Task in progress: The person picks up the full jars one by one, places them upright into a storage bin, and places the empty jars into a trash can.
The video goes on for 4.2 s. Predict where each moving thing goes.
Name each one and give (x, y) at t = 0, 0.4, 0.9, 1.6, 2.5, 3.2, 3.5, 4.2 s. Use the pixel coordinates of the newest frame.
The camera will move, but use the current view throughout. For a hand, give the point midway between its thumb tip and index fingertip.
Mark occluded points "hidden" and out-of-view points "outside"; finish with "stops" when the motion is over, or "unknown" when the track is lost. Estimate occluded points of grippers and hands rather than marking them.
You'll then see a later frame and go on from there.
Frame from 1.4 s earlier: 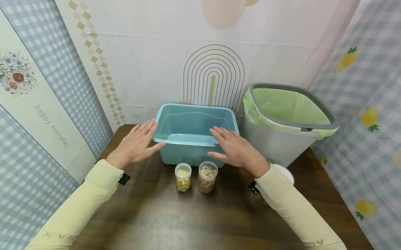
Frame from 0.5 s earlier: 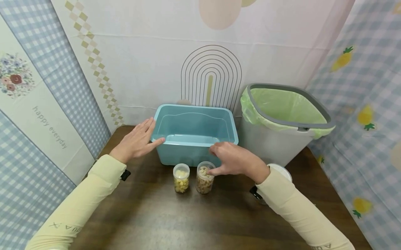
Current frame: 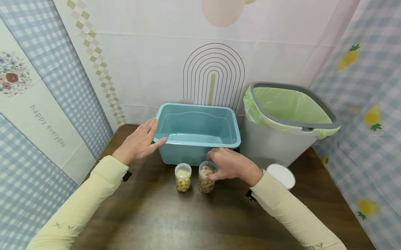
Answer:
clear jar of tan nuts: (206, 178) (206, 177) (207, 178) (211, 179) (218, 160) (218, 140) (219, 129) (216, 119)
right hand: (209, 169) (208, 171) (209, 173) (213, 172) (221, 150) (222, 127) (222, 117) (218, 107)

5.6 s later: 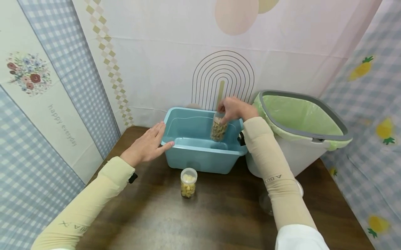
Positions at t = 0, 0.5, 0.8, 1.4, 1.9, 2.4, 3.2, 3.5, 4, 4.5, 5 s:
clear jar of tan nuts: (219, 127) (217, 129) (216, 132) (217, 133) stops
right hand: (220, 117) (218, 120) (218, 122) (218, 126) (217, 126) (217, 124) (218, 120) (216, 125) (204, 149) (194, 169) (191, 177)

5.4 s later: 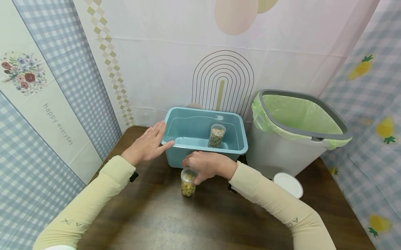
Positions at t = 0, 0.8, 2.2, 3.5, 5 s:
small clear jar of yellow pieces: (189, 182) (188, 183) (202, 177) (214, 137) (208, 130)
right hand: (190, 177) (189, 177) (204, 172) (220, 128) (210, 123)

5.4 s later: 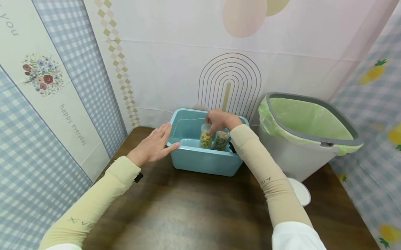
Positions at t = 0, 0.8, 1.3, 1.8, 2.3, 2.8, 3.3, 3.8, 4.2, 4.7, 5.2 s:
right hand: (209, 130) (205, 137) (207, 135) (208, 127) (210, 116) (230, 109) (276, 113) (318, 115) (335, 126) (335, 131) (335, 130)

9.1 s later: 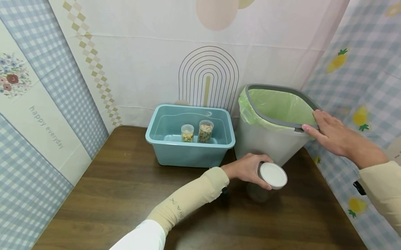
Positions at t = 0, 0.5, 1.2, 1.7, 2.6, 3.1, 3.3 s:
empty clear jar with white lid: (267, 183) (263, 179) (252, 173) (247, 165) (241, 140) (235, 123) (240, 111)
left hand: (273, 176) (269, 172) (259, 166) (253, 156) (245, 128) (241, 109) (243, 97)

